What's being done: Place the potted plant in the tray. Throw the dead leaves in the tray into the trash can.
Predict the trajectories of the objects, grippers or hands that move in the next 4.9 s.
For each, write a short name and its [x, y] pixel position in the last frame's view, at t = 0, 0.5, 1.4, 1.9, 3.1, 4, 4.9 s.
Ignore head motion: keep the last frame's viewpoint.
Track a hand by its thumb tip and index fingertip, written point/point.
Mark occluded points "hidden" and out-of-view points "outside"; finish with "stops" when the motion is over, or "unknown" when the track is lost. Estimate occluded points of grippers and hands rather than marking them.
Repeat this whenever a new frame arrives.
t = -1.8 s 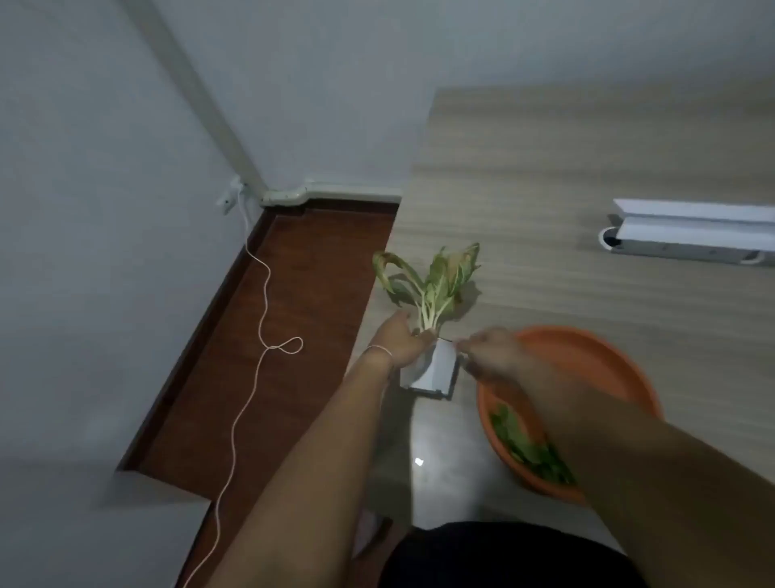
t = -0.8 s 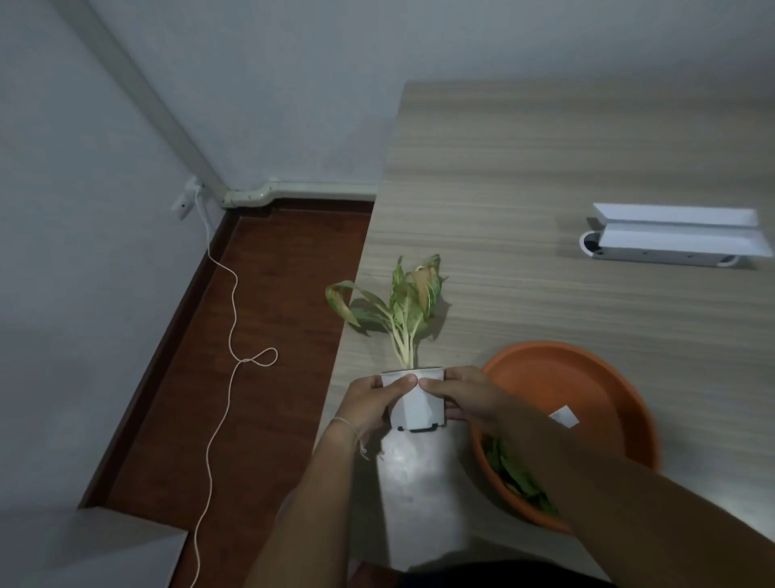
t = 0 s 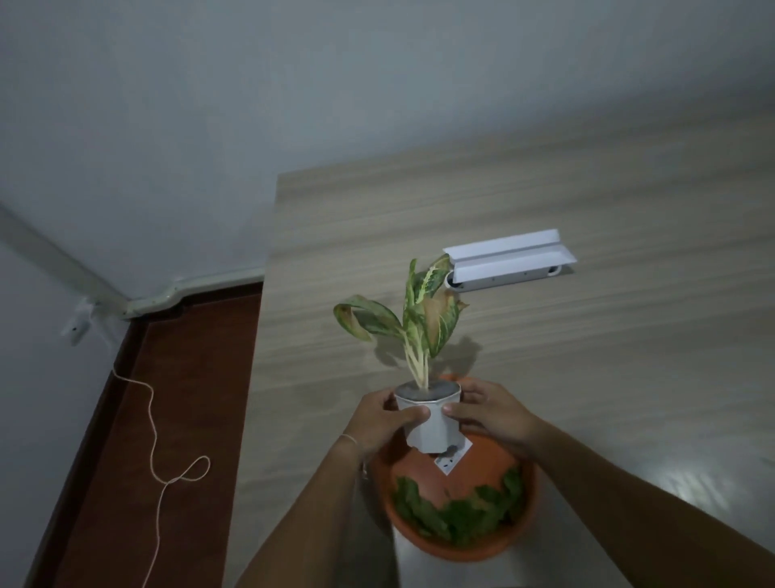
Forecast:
leafy plant in white pot: [421, 370] [429, 354] [432, 363] stops
small clump of green leaves: [411, 503] [411, 503] [411, 503] [416, 476] [412, 465] [360, 509] outside
large handful of green leaves: [496, 500] [496, 500] [496, 500] [477, 481] [476, 449] [456, 445] outside
left hand: [429, 413]/[423, 398] [440, 417]/[433, 391] [437, 433]/[422, 401] [420, 500]/[425, 459] [418, 464]/[421, 458] [381, 512]/[375, 502] outside
right hand: [442, 408]/[438, 387] [457, 408]/[454, 373] [463, 418]/[466, 371] [484, 504]/[473, 464] [477, 448]/[476, 446] [458, 456]/[462, 455] outside

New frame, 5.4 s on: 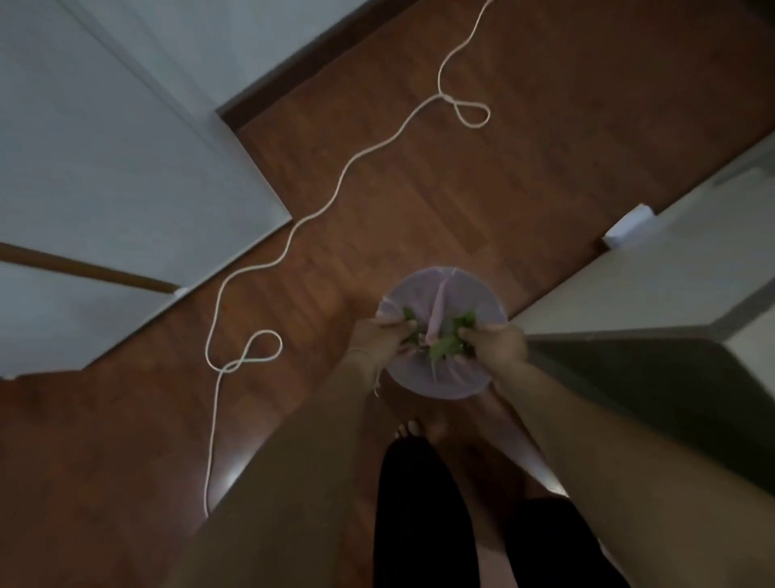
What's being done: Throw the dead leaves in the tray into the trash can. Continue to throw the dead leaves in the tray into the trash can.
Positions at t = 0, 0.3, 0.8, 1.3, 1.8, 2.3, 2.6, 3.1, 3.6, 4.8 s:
small clump of green leaves: [409, 327] [424, 345] [422, 342] [420, 343] [420, 343] [420, 343] hidden hidden hidden hidden
left hand: [416, 329]/[414, 331] [424, 337]/[424, 342] [411, 320]/[419, 340] [400, 287]/[417, 303] [496, 167]/[553, 184] unknown
right hand: [463, 332]/[469, 343] [452, 334]/[452, 352] [449, 340]/[457, 349] [469, 315]/[471, 308] outside unknown

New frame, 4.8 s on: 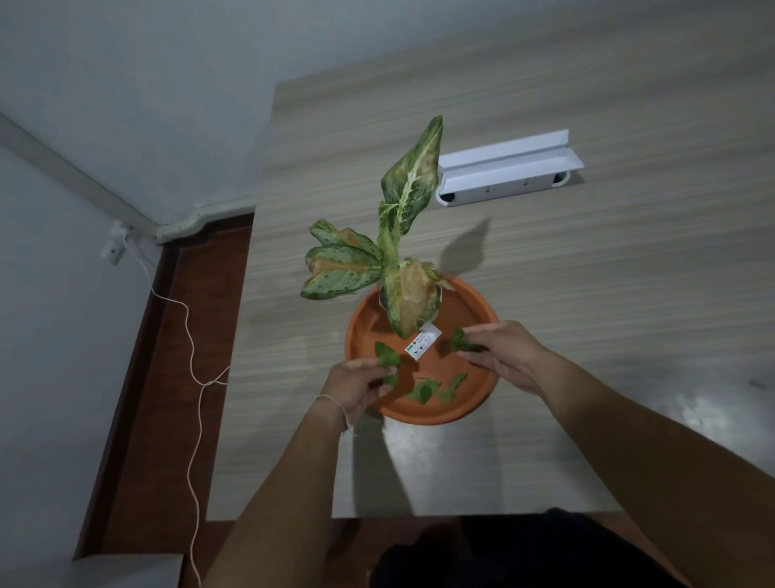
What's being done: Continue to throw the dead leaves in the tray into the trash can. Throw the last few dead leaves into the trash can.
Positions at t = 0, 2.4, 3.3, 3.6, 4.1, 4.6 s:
small bunch of green leaf pieces: [386, 361] [289, 529] [297, 530] stops
small bunch of dark green leaves: [461, 341] [308, 510] stops
left hand: [395, 374]/[390, 365] [271, 539]/[279, 536] [226, 540]/[225, 536] [251, 547]/[250, 542] [192, 581]/[193, 571] [163, 501]/[165, 492]
right hand: [458, 340]/[455, 338] [288, 521]/[295, 512] [216, 511]/[222, 523] [260, 519]/[260, 525] [199, 533]/[187, 543] [205, 456]/[197, 457]

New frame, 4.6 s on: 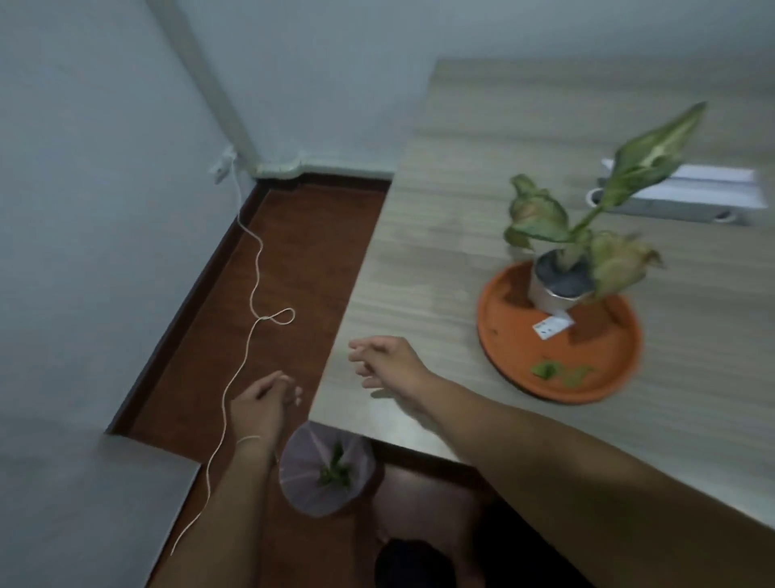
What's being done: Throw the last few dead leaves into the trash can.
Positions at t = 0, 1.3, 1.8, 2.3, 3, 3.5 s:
green leaf scraps: [546, 370] [574, 351] [542, 332] hidden hidden [522, 315]
yellowish green leaf scraps: [575, 376] [597, 352] [603, 346] hidden hidden [608, 334]
left hand: [290, 384]/[289, 378] [549, 357]/[545, 357] [521, 341]/[514, 307] [534, 355]/[532, 344] [540, 355]/[532, 357] [500, 338]/[500, 329]
right hand: [357, 351]/[346, 351] [580, 363]/[583, 364] [578, 358]/[578, 344] [564, 353]/[567, 337] [571, 361]/[568, 359] [579, 347]/[578, 341]

